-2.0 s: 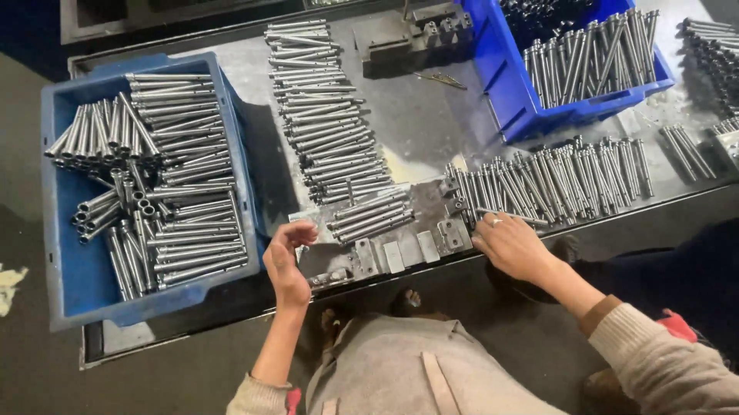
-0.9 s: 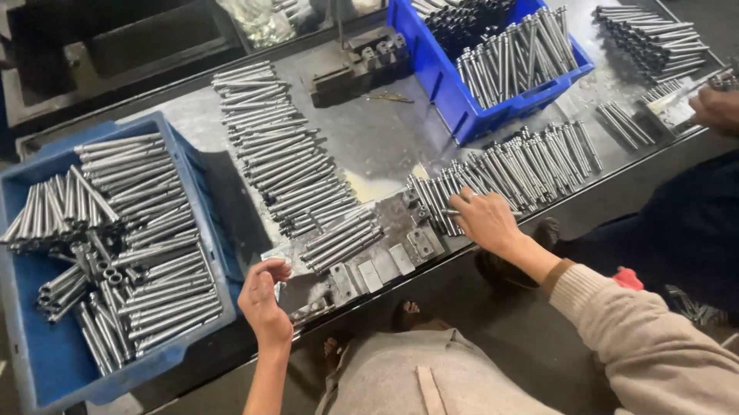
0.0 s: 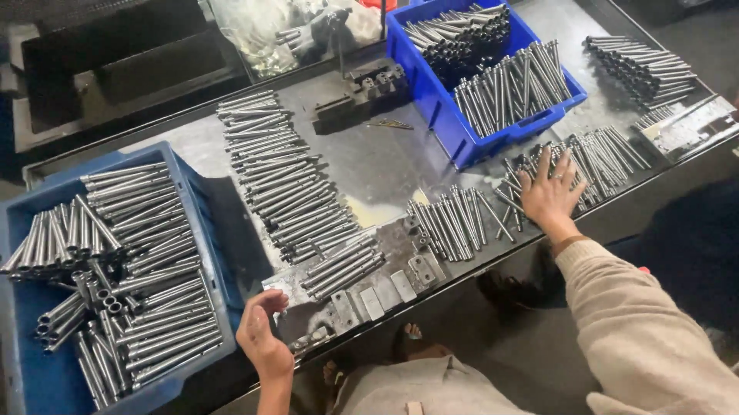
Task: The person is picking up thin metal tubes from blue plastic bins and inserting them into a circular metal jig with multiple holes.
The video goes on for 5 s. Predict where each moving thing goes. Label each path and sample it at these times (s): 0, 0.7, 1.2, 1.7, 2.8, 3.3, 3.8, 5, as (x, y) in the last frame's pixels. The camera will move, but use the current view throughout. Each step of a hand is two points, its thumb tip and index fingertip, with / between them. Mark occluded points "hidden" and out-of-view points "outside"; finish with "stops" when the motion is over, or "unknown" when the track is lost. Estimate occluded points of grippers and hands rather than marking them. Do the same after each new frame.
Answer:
bundle of metal tubes: (171, 344) (171, 344) (171, 344) (171, 344) (171, 344) (171, 344) (171, 344) (159, 310)
left hand: (258, 306)/(280, 294) (255, 307)/(281, 293) (257, 305)/(281, 294) (250, 310)/(273, 294) (234, 326)/(245, 309) (245, 316)/(267, 295) (228, 346)/(263, 333) outside/(93, 395)
right hand: (521, 171)/(550, 147) (549, 202)/(564, 165) (480, 175)/(496, 173) (474, 191)/(468, 169) (517, 174)/(519, 165) (524, 168)/(540, 165) (423, 221)/(422, 194) (171, 336)/(162, 308)

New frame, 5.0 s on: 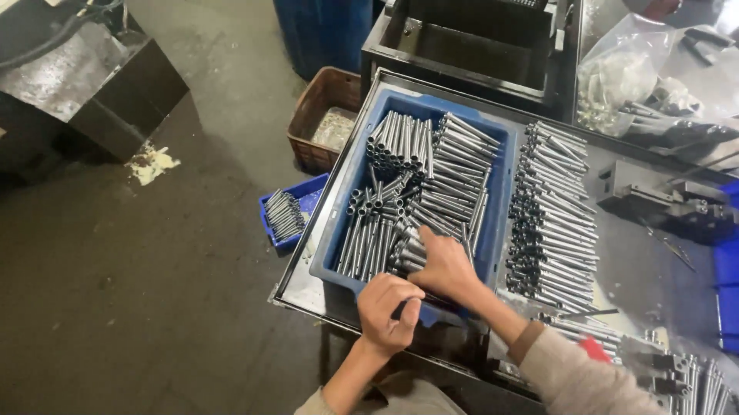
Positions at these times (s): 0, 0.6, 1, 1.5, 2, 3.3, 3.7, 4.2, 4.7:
bundle of metal tubes: (425, 251) (559, 281) (567, 340) (578, 356) (553, 338) (564, 345) (571, 356) (551, 341) (545, 338)
thin metal tube: hidden hidden hidden hidden (615, 390) (604, 413) (730, 412) hidden hidden
left hand: (414, 297)/(422, 296) (534, 345)/(524, 243) (565, 386)/(568, 303) (585, 373)/(577, 327) (564, 356)/(556, 326) (573, 361)/(565, 326) (586, 363)/(574, 328) (569, 361)/(557, 328) (561, 358)/(553, 326)
right hand: (411, 275)/(427, 251) (494, 289)/(516, 263) (535, 363)/(561, 308) (559, 366)/(561, 348) (611, 393)/(585, 389) (571, 411)/(571, 401) (698, 397)/(737, 389) (580, 397)/(547, 399) (512, 390)/(494, 403)

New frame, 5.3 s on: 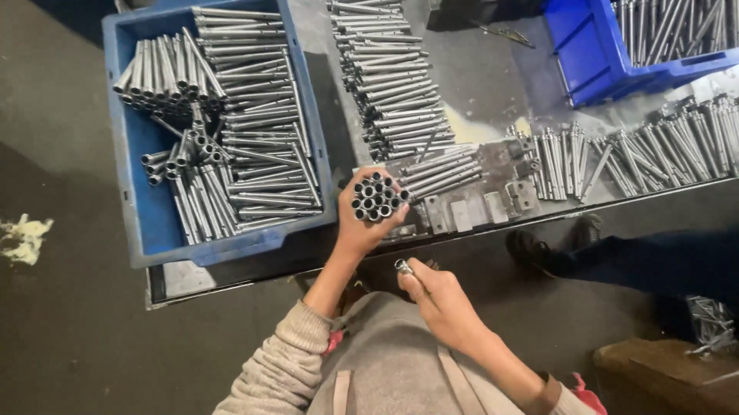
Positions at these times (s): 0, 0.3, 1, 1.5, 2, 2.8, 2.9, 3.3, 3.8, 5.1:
bundle of metal tubes: (379, 198) (379, 199) (378, 202) (376, 205) (378, 199) (391, 212) (391, 213) (389, 210) (379, 200) (386, 202)
thin metal tube: (410, 273) (423, 270) (423, 279) (423, 281) (410, 272) (456, 285) (450, 270) hidden hidden hidden
thin metal tube: hidden hidden hidden hidden hidden hidden hidden hidden (412, 263) (432, 282)
left hand: (405, 206)/(390, 185) (409, 203)/(393, 183) (404, 204)/(391, 185) (404, 206)/(388, 185) (407, 208)/(389, 185) (406, 206)/(392, 192) (406, 206)/(393, 195) (423, 220)/(407, 194) (412, 209)/(394, 185) (421, 204)/(402, 181)
right hand: (409, 273)/(409, 288) (418, 249)/(404, 264) (415, 248)/(406, 265) (417, 252)/(405, 269) (404, 279)/(407, 300) (454, 281)/(449, 287) (449, 270)/(445, 275) (464, 262)/(462, 251) (420, 247)/(399, 260) (426, 247)/(419, 270)

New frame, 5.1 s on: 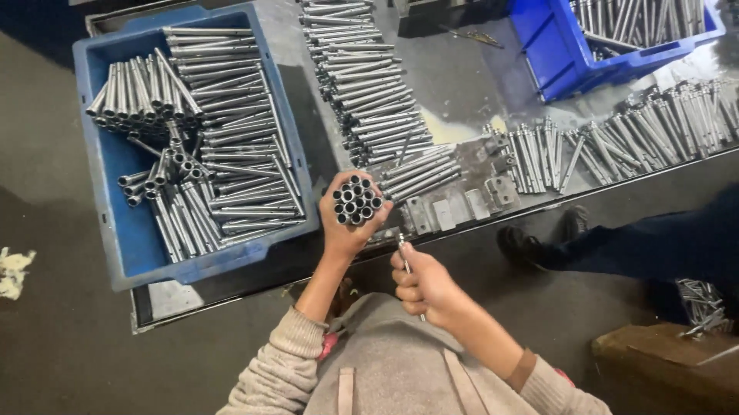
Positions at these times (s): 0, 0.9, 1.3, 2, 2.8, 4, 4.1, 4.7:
thin metal tube: (411, 277) (478, 238) (511, 157) hidden hidden hidden hidden hidden
thin metal tube: hidden hidden hidden (413, 242) (404, 265) (548, 163) (556, 145) hidden
left hand: (392, 201)/(371, 180) (400, 194)/(380, 186) (412, 201)/(386, 188) (383, 205)/(368, 192) (378, 209)/(366, 194) (398, 201)/(381, 189) (403, 207)/(385, 190) (385, 204)/(372, 192)
right hand: (403, 243)/(398, 266) (458, 233)/(458, 224) (490, 171)/(504, 140) (413, 231)/(399, 238) (399, 255)/(390, 275) (518, 176)/(528, 164) (530, 160)/(560, 131) (391, 257)/(386, 279)

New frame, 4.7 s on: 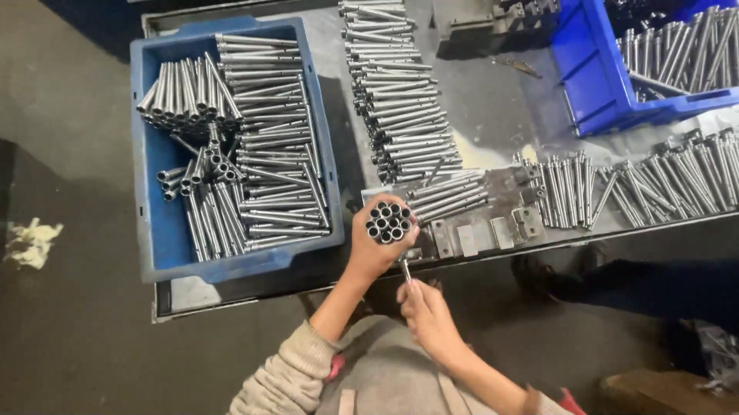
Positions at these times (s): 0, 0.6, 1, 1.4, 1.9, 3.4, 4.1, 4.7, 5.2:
thin metal tube: (410, 284) (426, 279) (427, 286) (472, 257) (483, 243) hidden hidden hidden hidden
thin metal tube: hidden hidden hidden hidden hidden (405, 285) (426, 282) (468, 262) (478, 247)
right hand: (414, 275)/(406, 297) (421, 280)/(416, 306) (435, 293)/(424, 286) (461, 260)/(459, 256) (460, 245)/(462, 243) (405, 274)/(393, 291) (425, 274)/(411, 291) (460, 267)/(456, 259) (458, 249)/(454, 244)

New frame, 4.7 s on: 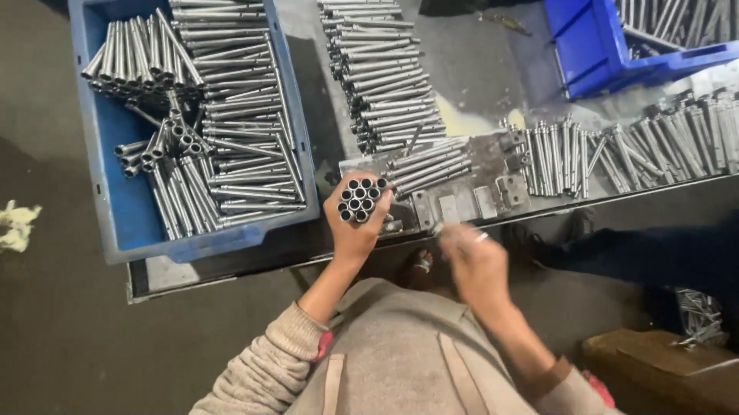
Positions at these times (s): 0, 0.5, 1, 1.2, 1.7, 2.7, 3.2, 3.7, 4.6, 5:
thin metal tube: (450, 234) (461, 218) (497, 225) (580, 140) hidden hidden hidden hidden hidden hidden
thin metal tube: hidden hidden hidden hidden (427, 227) (372, 282) (458, 208) (476, 237) hidden hidden
thin metal tube: hidden hidden hidden hidden hidden hidden hidden hidden (404, 244) (386, 255)
left hand: (388, 188)/(380, 185) (399, 189)/(391, 186) (399, 190)/(392, 190) (405, 196)/(392, 188) (392, 194)/(382, 187) (385, 195)/(377, 186) (399, 197)/(387, 180) (396, 188)/(386, 183) (391, 194)/(377, 184) (390, 196)/(378, 185)
right hand: (442, 239)/(439, 231) (441, 221)/(437, 216) (480, 224)/(475, 219) (552, 152)/(571, 130) (421, 222)/(407, 235) (369, 277)/(369, 292) (434, 214)/(439, 210) (449, 250)/(447, 247) (409, 235)/(396, 247) (385, 255)/(376, 273)

